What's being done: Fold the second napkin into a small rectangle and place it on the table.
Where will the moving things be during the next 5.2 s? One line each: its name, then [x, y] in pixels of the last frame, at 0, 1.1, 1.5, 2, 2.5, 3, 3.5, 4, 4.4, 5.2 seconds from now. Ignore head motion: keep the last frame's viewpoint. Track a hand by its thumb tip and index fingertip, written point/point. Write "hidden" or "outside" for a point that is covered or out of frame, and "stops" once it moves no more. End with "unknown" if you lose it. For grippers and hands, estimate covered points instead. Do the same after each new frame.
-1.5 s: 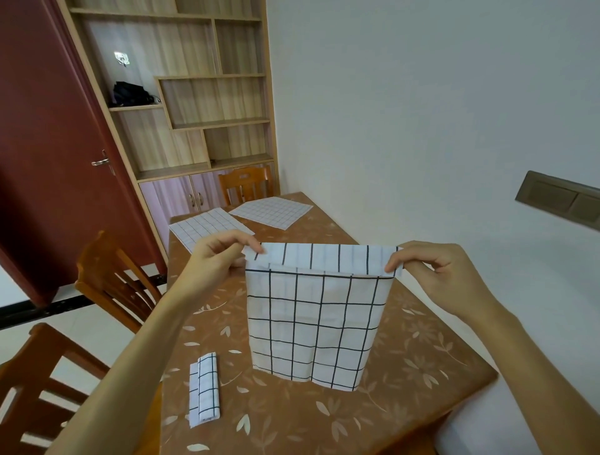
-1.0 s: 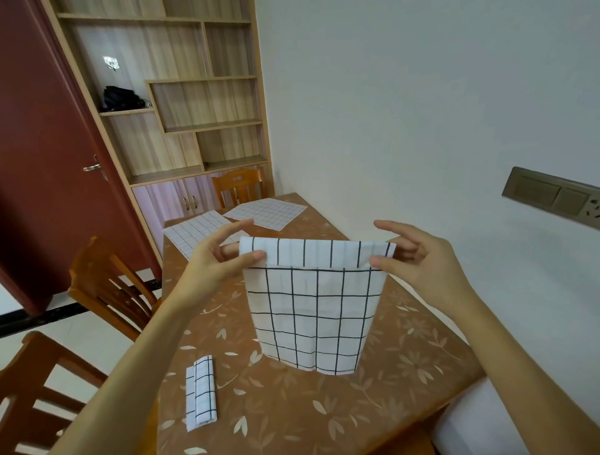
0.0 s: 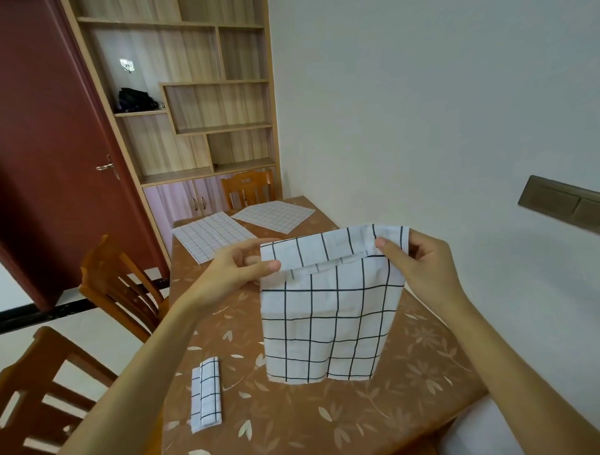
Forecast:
white grid-patterned napkin: [328, 303] [320, 321] [321, 294] [332, 307] [329, 306] [334, 309] [315, 304] [329, 309] [333, 310] [326, 293]
left hand: [280, 264]/[281, 242] [264, 255]/[281, 255] [274, 260]/[277, 249] [280, 250]/[276, 248] [272, 244]/[274, 242] [288, 257]/[290, 254] [286, 258]/[292, 249] [283, 261]/[291, 258] [276, 272]/[287, 256] [277, 263]/[276, 253]
right hand: [381, 241]/[377, 238] [409, 271]/[378, 268] [409, 256]/[387, 236] [386, 257]/[383, 252] [385, 277]/[378, 263] [411, 268]/[386, 259] [375, 279]/[369, 263] [383, 257]/[370, 261] [388, 264]/[380, 257] [402, 241]/[375, 247]

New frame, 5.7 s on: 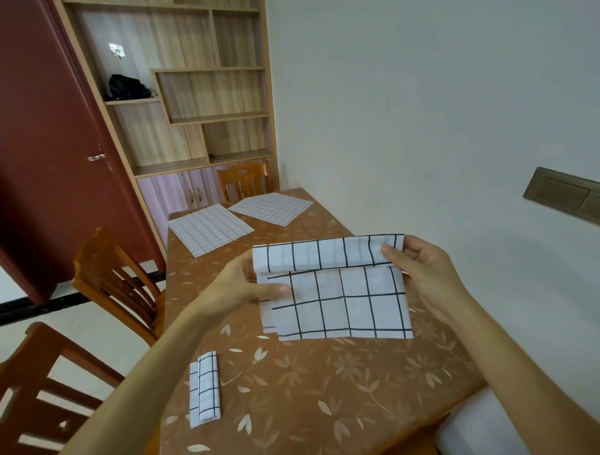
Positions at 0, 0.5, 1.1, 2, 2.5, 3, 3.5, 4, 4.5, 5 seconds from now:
white grid-patterned napkin: [335, 287] [328, 296] [324, 291] [323, 322] [267, 329] [254, 370] [328, 384] [367, 366] [372, 383] [374, 387]
left hand: [291, 287]/[284, 259] [277, 285]/[288, 270] [249, 247]/[276, 262] [319, 334]/[305, 315] [259, 329]/[260, 317] [232, 358]/[224, 362] [298, 389]/[297, 380] [331, 358]/[343, 371] [341, 380]/[346, 399] [357, 406]/[363, 381]
right hand: [385, 248]/[379, 240] [380, 261]/[378, 250] [378, 270]/[375, 262] [398, 295]/[368, 288] [338, 264]/[326, 257] [270, 356]/[276, 350] [356, 357]/[353, 347] [404, 364]/[396, 357] [399, 369]/[395, 366] [393, 371]/[391, 359]

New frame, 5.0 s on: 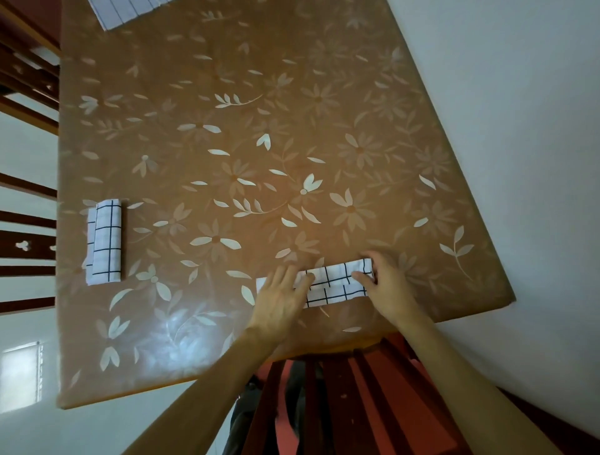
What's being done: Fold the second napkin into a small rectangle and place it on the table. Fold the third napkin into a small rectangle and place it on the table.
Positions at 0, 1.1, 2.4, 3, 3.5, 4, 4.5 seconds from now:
left hand: [290, 301]/[304, 279] [287, 320]/[277, 283] [19, 433]/[40, 416] outside outside outside outside
right hand: [355, 272]/[361, 253] [354, 290]/[367, 263] [100, 443]/[109, 394] outside outside outside outside

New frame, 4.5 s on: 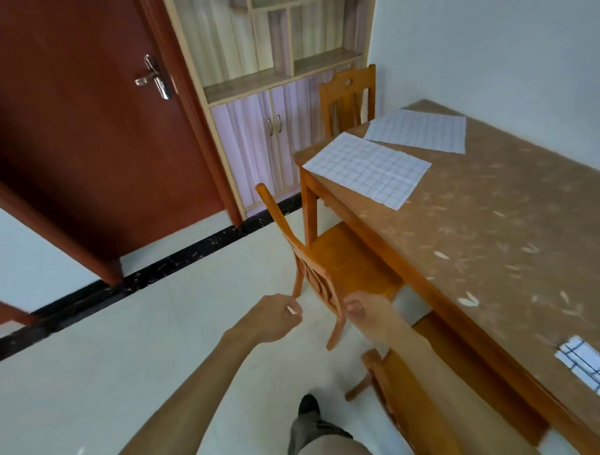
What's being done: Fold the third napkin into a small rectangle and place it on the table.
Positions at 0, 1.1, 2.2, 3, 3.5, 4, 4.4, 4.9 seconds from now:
white grid-patterned napkin: [367, 169] [367, 169] [352, 149] [335, 86] [343, 72] [348, 75] [332, 52] [322, 89]
left hand: [301, 315]/[302, 314] [300, 158]/[304, 162] [330, 140]/[337, 139] [333, 39]/[329, 46] [348, 20]/[335, 25] outside/[357, 4] outside [289, 9]/[301, 3]
right hand: [350, 314]/[344, 307] [340, 184]/[343, 184] [373, 157]/[369, 152] [360, 27]/[350, 10] outside [388, 48]/[418, 26] [352, 116]/[369, 143] [367, 117]/[374, 117]

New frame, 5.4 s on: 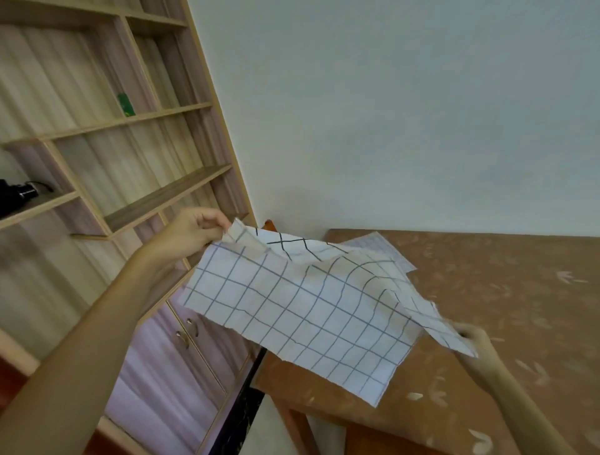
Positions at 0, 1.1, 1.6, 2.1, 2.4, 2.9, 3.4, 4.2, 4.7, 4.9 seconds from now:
white grid-patterned napkin: [314, 300] [342, 334] [337, 333] [345, 327] [336, 317] [337, 324] [340, 306] [328, 292] [339, 322] [355, 324]
left hand: [221, 235]/[233, 237] [326, 234]/[334, 224] [316, 259]/[324, 251] [307, 233]/[306, 237] [299, 231]/[300, 225] [329, 221]/[332, 202] [288, 197]/[284, 197] [271, 190]/[268, 190] [368, 242]/[361, 231] [329, 248]/[325, 220]
right hand: [425, 323]/[432, 337] [330, 281]/[330, 257] [347, 266]/[346, 262] [365, 260]/[358, 252] [352, 286]/[357, 280] [342, 288]/[351, 274] [389, 315]/[406, 328] [425, 367]/[439, 361] [353, 261]/[352, 267] [384, 254]/[381, 259]

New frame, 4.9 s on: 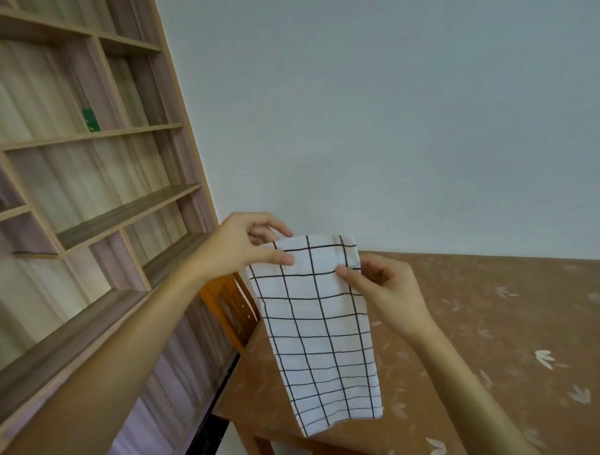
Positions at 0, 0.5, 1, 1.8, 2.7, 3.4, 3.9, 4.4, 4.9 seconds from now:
white grid-patterned napkin: [317, 330] [327, 335] [319, 322] [303, 331] [291, 330] [309, 320] [303, 334] [303, 326] [302, 314]
left hand: [294, 260]/[291, 236] [287, 264]/[288, 249] [274, 256]/[279, 243] [249, 254]/[260, 246] [257, 262]/[258, 248] [261, 256]/[268, 243] [260, 252]/[271, 244] [267, 262]/[266, 238] [267, 253]/[272, 238]
right hand: [342, 266]/[340, 271] [370, 270]/[366, 280] [361, 263]/[371, 289] [375, 260]/[356, 260] [345, 278]/[342, 263] [358, 252]/[365, 266] [364, 268]/[346, 262] [372, 245]/[347, 242] [338, 260]/[351, 263]

